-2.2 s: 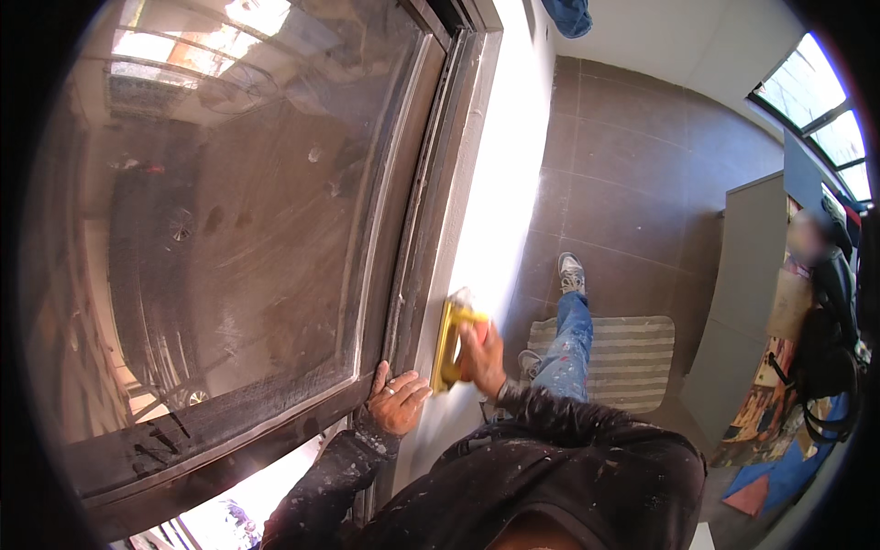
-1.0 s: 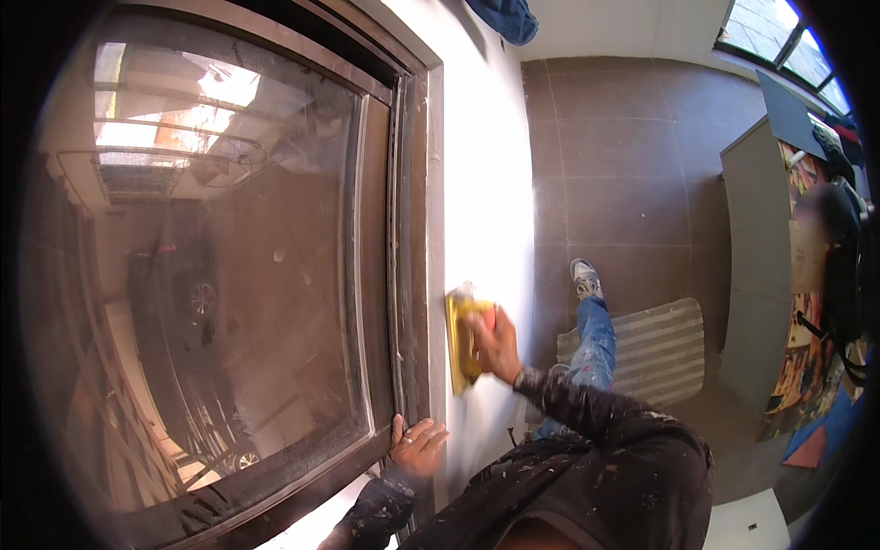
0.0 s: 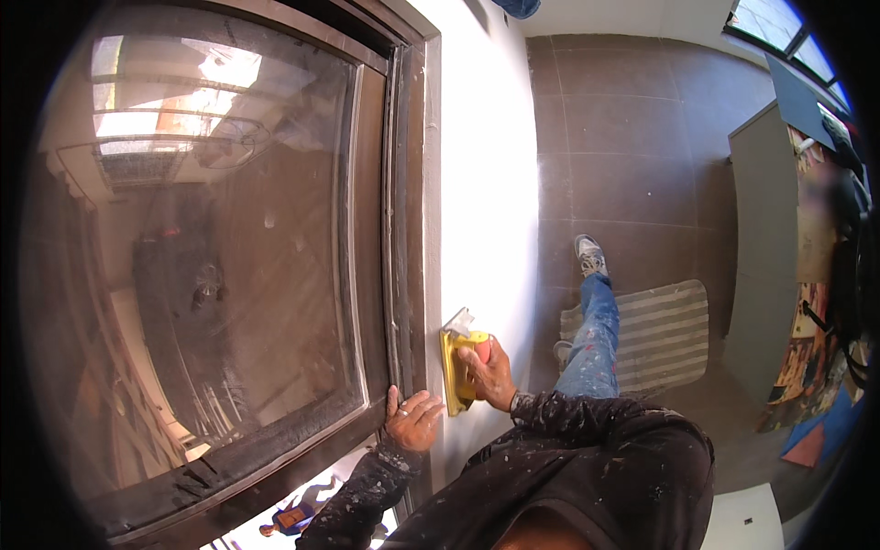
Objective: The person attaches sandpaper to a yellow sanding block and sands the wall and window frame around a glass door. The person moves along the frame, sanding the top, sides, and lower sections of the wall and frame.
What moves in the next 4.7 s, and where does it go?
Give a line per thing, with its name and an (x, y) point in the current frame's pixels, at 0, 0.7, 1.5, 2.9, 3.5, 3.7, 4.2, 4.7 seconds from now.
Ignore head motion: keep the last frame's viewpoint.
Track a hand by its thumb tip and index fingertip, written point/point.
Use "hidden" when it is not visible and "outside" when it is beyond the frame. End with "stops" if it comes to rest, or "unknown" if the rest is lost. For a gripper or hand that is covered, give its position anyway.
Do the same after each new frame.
yellow sanding block with orange handle: (462, 363) (464, 149) (466, 68) (466, 236) (486, 217) (484, 220) (469, 345) (468, 360)
left hand: (436, 413)/(441, 409) (438, 425)/(444, 418) (439, 425)/(445, 419) (450, 415)/(453, 406) (522, 233)/(527, 227) (500, 221)/(505, 216) (473, 361)/(481, 348) (471, 361)/(474, 359)
right hand: (463, 343)/(467, 333) (459, 119)/(467, 136) (465, 49)/(475, 74) (473, 200)/(474, 210) (492, 188)/(493, 201) (485, 189)/(500, 204) (475, 335)/(491, 343) (476, 357)/(487, 363)

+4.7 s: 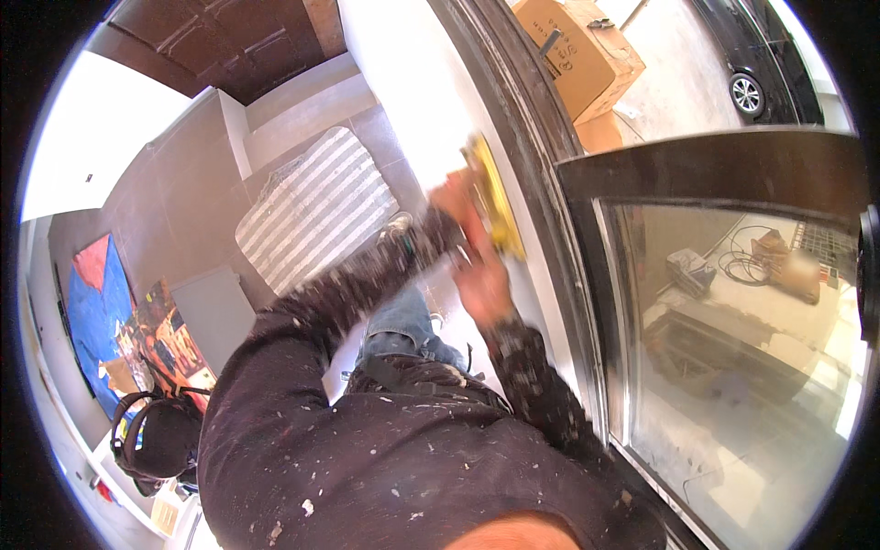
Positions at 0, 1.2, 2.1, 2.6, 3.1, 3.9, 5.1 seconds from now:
yellow sanding block with orange handle: (487, 202) (546, 350) (475, 176) (464, 143) (398, 22) outside (426, 60)
left hand: (480, 189)/(477, 186) (541, 338)/(535, 341) (469, 166)/(465, 161) (461, 116)/(461, 135) (403, 25)/(400, 31) outside (417, 72)/(426, 58)
right hand: (487, 240)/(470, 224) (537, 375)/(525, 360) (471, 205)/(453, 198) (459, 165)/(443, 163) (385, 34)/(379, 37) outside (411, 74)/(401, 77)

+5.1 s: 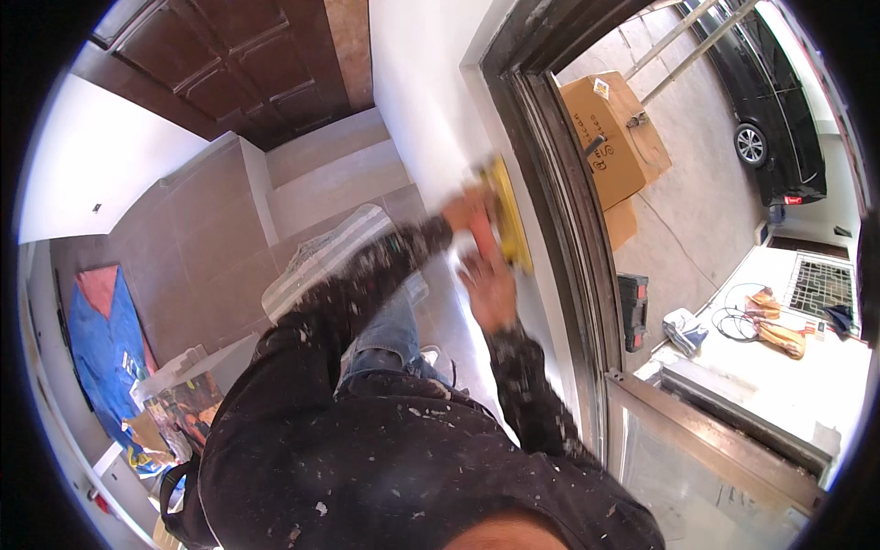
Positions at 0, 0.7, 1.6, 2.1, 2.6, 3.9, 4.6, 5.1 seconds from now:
yellow sanding block with orange handle: (500, 217) (451, 87) (514, 253) (509, 265) (518, 303) (463, 124) (555, 421) (454, 94)
left hand: (484, 215)/(490, 194) (431, 60)/(443, 80) (488, 252)/(494, 248) (499, 260)/(497, 255) (493, 299)/(502, 291) (450, 98)/(450, 104) (548, 405)/(537, 402) (433, 66)/(436, 75)
right hand: (498, 259)/(482, 249) (452, 118)/(433, 120) (509, 283)/(492, 274) (507, 303)/(492, 292) (518, 335)/(503, 323) (470, 166)/(451, 150) (556, 445)/(542, 433) (456, 129)/(432, 122)

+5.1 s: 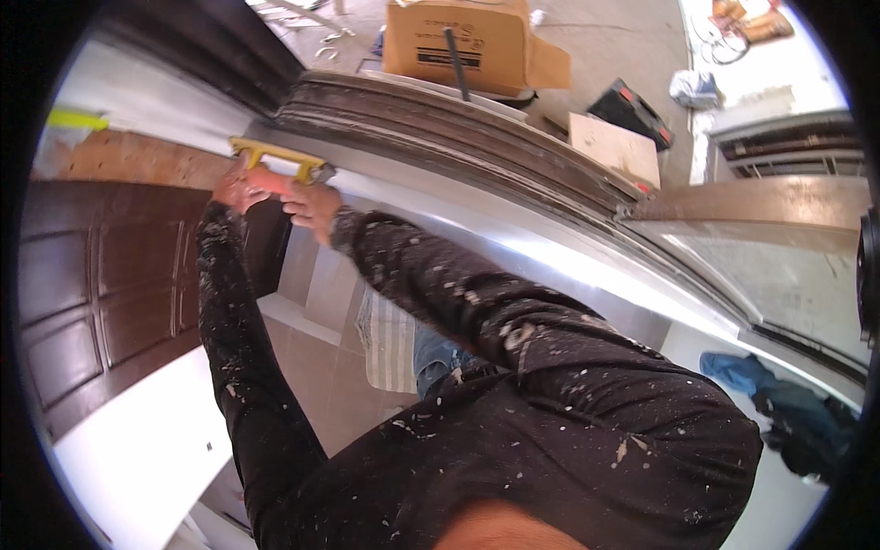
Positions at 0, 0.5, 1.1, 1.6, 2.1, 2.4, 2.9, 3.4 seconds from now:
yellow sanding block with orange handle: (278, 165) (609, 277) (385, 210) (657, 299) (448, 220) (623, 281) (676, 302) (612, 268)
left hand: (248, 169)/(262, 165) (585, 278)/(582, 286) (356, 202)/(372, 215) (646, 295)/(634, 314) (418, 207)/(432, 231) (614, 276)/(607, 299) (670, 300)/(658, 312) (593, 260)/(589, 286)
right hand: (296, 188)/(287, 198) (628, 295)/(608, 293) (413, 234)/(409, 247) (671, 313)/(653, 310) (468, 241)/(466, 260) (637, 298)/(623, 294) (684, 314)/(676, 304) (629, 286)/(615, 283)

